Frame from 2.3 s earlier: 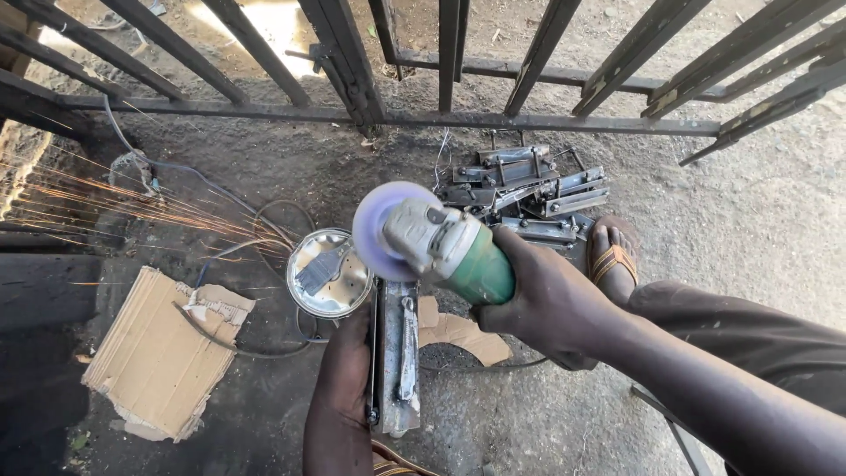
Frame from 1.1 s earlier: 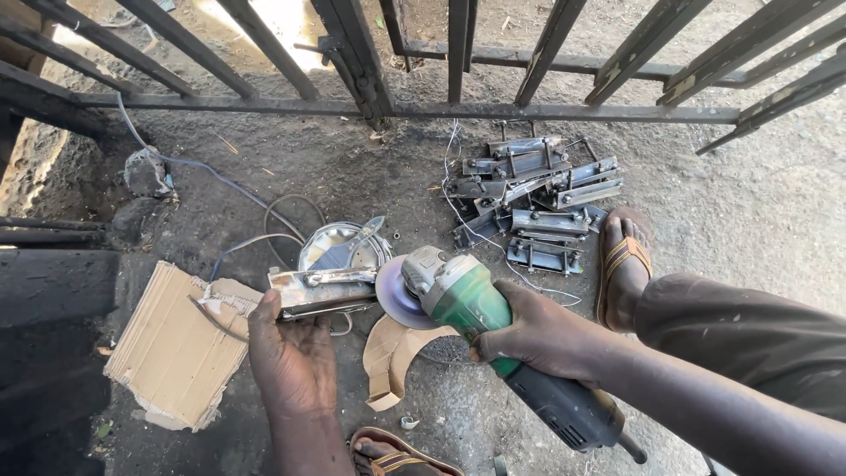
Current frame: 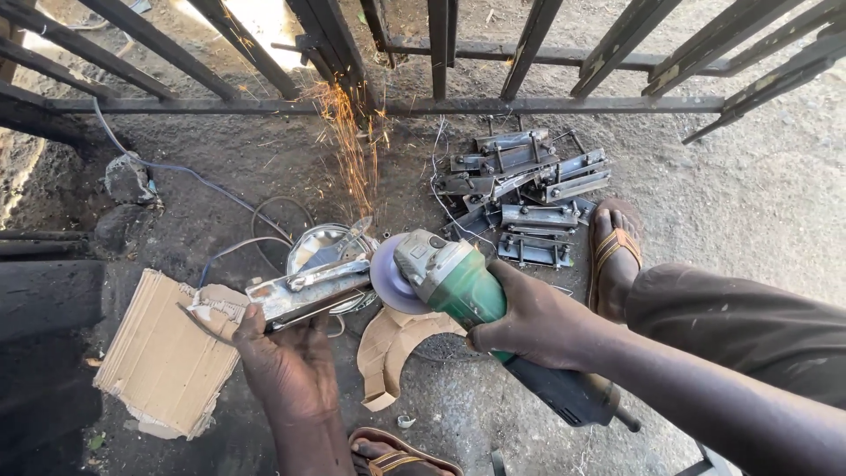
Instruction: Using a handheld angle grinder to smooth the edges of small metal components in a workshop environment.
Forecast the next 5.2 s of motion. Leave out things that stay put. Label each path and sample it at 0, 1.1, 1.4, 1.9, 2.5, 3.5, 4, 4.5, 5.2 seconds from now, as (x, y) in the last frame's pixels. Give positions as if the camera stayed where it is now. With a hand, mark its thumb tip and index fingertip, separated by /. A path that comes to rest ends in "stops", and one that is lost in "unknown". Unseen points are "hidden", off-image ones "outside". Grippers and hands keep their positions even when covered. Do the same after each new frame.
green angle grinder: (473, 294) (478, 285) (479, 274) (487, 271) (465, 304) (467, 325) (480, 274) (478, 281) (471, 308)
welded steel bracket with bolts: (311, 292) (321, 296) (311, 293) (303, 291) (307, 316) (310, 301) (341, 321) (322, 308) (311, 315)
left hand: (254, 311)/(261, 294) (265, 307)/(276, 291) (241, 311)/(253, 288) (255, 306)/(267, 303) (245, 312)/(268, 314) (254, 309)/(274, 320) (270, 306)/(296, 308) (263, 303)/(292, 309) (256, 307)/(284, 314)
right hand: (475, 344)/(479, 293) (473, 333)/(478, 280) (470, 320)/(481, 272) (475, 317)/(488, 274) (479, 354)/(490, 304) (477, 374)/(485, 328) (479, 319)/(498, 281) (476, 330)/(494, 283) (480, 358)/(496, 313)

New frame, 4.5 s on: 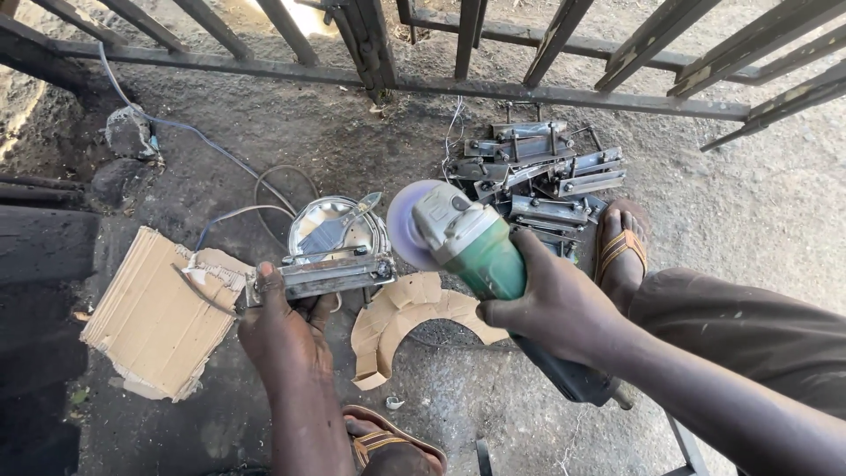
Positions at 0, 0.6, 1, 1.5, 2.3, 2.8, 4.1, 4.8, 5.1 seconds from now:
green angle grinder: (490, 263) (480, 290) (477, 293) (475, 296) (476, 298) (480, 294) (500, 242) (499, 239) (506, 230)
welded steel bracket with bolts: (325, 278) (313, 283) (308, 283) (308, 281) (301, 281) (313, 268) (387, 263) (401, 269) (392, 255)
left hand: (264, 266)/(293, 276) (257, 270)/(285, 280) (251, 269)/(278, 279) (254, 270)/(275, 278) (241, 273)/(269, 278) (233, 256)/(258, 267) (398, 283)/(386, 289) (405, 288)/(397, 277) (395, 283)/(387, 284)
right hand: (484, 313)/(506, 267) (485, 342)/(505, 298) (485, 346)/(500, 301) (475, 350)/(486, 287) (482, 351)/(494, 304) (468, 349)/(488, 293) (488, 289)/(517, 251) (490, 288)/(519, 250) (494, 276)/(529, 246)

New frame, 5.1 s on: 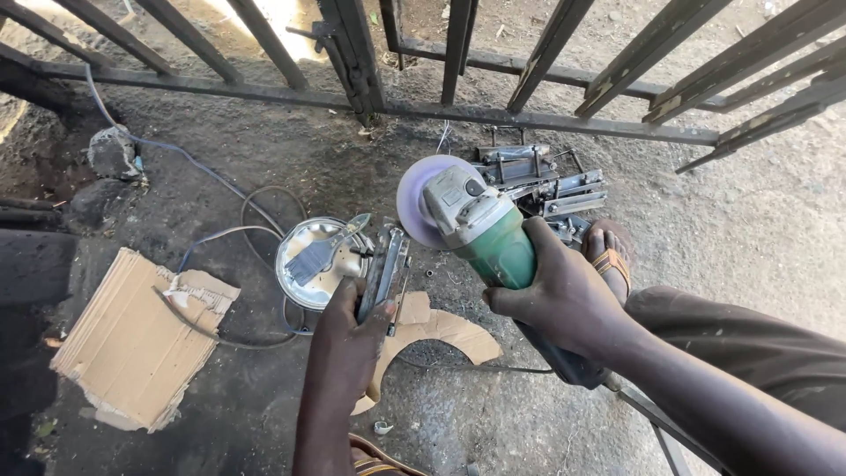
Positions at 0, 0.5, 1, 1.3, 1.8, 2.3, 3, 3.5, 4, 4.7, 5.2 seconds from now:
green angle grinder: (500, 250) (503, 246) (490, 260) (493, 260) (480, 280) (494, 259) (487, 271) (477, 308) (476, 332) stops
welded steel bracket with bolts: (386, 275) (384, 281) (399, 304) (378, 280) (363, 280) (334, 295) (381, 304) (345, 299) (288, 289) stops
left hand: (389, 303)/(381, 305) (384, 310)/(385, 298) (391, 332)/(393, 304) (386, 305)/(383, 289) (376, 295)/(375, 283) (293, 283)/(325, 266) (339, 281)/(373, 271) (304, 288)/(322, 273) (237, 288)/(265, 252) (216, 294)/(220, 290) (213, 306)/(218, 277)
right hand: (488, 295)/(522, 266) (492, 294)/(521, 253) (491, 309)/(513, 265) (492, 307)/(514, 267) (484, 329)/(498, 283) (480, 307)/(504, 271) (477, 322)/(490, 265) (478, 363)/(484, 310) (477, 387)/(473, 331) (481, 375)/(453, 329) (484, 378)/(459, 328)

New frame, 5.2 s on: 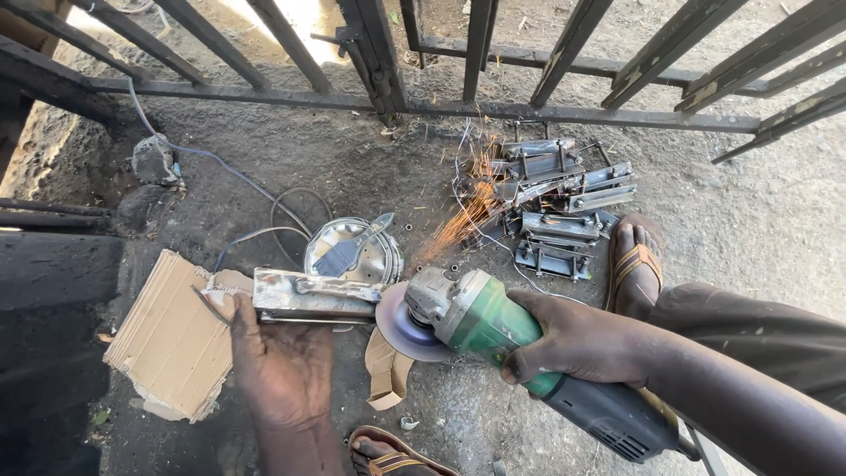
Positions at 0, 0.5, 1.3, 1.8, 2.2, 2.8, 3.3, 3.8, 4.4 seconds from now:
green angle grinder: (501, 331) (504, 287) (501, 280) (505, 273) (505, 279) (497, 302) (499, 313) (501, 304) (511, 264)
welded steel bracket with bolts: (315, 296) (323, 281) (372, 282) (367, 280) (338, 271) (365, 273) (365, 273) (346, 263) (334, 297)
left hand: (244, 307)/(248, 279) (252, 297)/(285, 278) (326, 288)/(348, 268) (316, 289)/(336, 263) (255, 301)/(305, 276) (244, 308)/(340, 262) (250, 306)/(349, 265) (212, 320)/(299, 275) (284, 284)/(294, 286)
right hand: (505, 378)/(479, 328) (498, 336)/(503, 295) (493, 328)/(500, 283) (497, 320)/(508, 278) (502, 317)/(502, 297) (503, 342)/(487, 312) (509, 357)/(473, 313) (500, 342)/(480, 307) (506, 304)/(505, 281)

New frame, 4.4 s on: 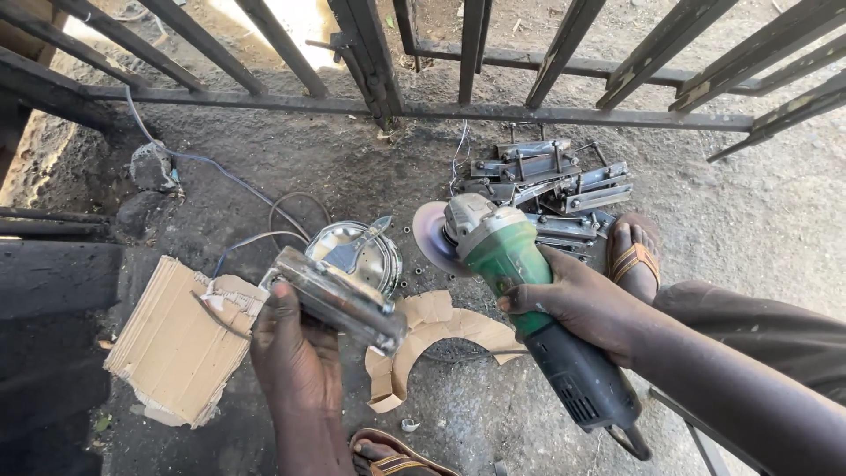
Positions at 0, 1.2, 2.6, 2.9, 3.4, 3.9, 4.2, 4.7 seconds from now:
green angle grinder: (510, 264) (501, 273) (511, 257) (518, 252) (524, 241) (524, 240) (528, 224) (542, 217)
welded steel bracket with bolts: (336, 300) (409, 303) (407, 299) (386, 294) (347, 295) hidden hidden hidden
welded steel bracket with long bolt: hidden hidden hidden hidden hidden hidden (414, 400) (333, 286)
left hand: (286, 288)/(296, 290) (334, 283)/(360, 266) (409, 325)/(408, 308) (386, 322)/(378, 314) (298, 289)/(299, 308) (438, 383)/(408, 379) (405, 385)/(401, 394) (360, 318)/(334, 266)
right hand: (506, 304)/(504, 281) (500, 320)/(524, 284) (510, 305)/(530, 263) (502, 295)/(524, 255) (509, 283)/(528, 257) (507, 279)/(527, 252) (512, 267)/(530, 243) (519, 256)/(534, 232)

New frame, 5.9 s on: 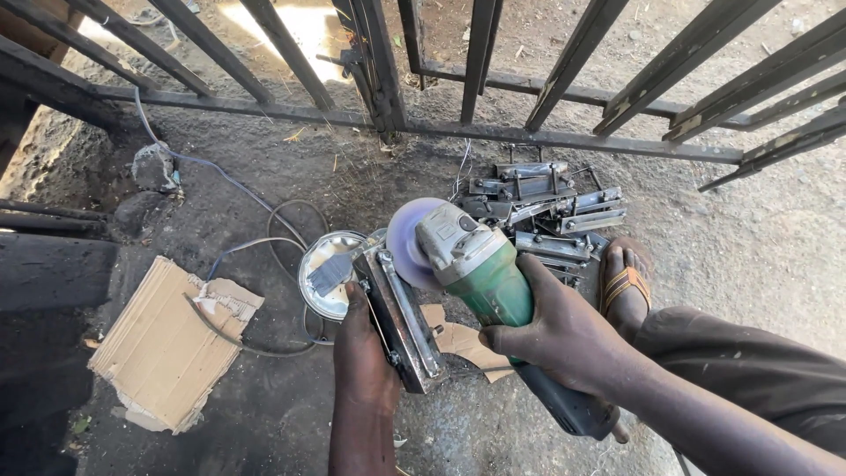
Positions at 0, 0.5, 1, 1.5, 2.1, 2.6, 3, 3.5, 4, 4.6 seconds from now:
green angle grinder: (494, 288) (488, 324) (487, 346) (492, 358) (494, 369) (496, 356) (493, 352) (488, 351) (507, 297) (508, 314)
welded steel bracket with long bolt: (400, 317) (372, 318) (329, 318) (297, 321) (287, 316) (296, 321) (347, 319) (349, 326) (396, 342) (364, 328)
left hand: (348, 284)/(386, 269) (321, 291)/(356, 273) (286, 308)/(316, 291) (236, 313)/(276, 282) (231, 317)/(263, 279) (235, 317)/(271, 283) (303, 299)/(343, 283) (307, 301)/(346, 282) (353, 291)/(388, 281) (317, 294)/(350, 281)
right hand: (483, 335)/(502, 295) (492, 376)/(481, 301) (497, 397)/(510, 349) (502, 412)/(507, 354) (503, 424)/(508, 367) (503, 407)/(516, 354) (498, 403)/(508, 348) (497, 400)/(510, 349) (503, 350)/(520, 308) (497, 362)/(492, 304)

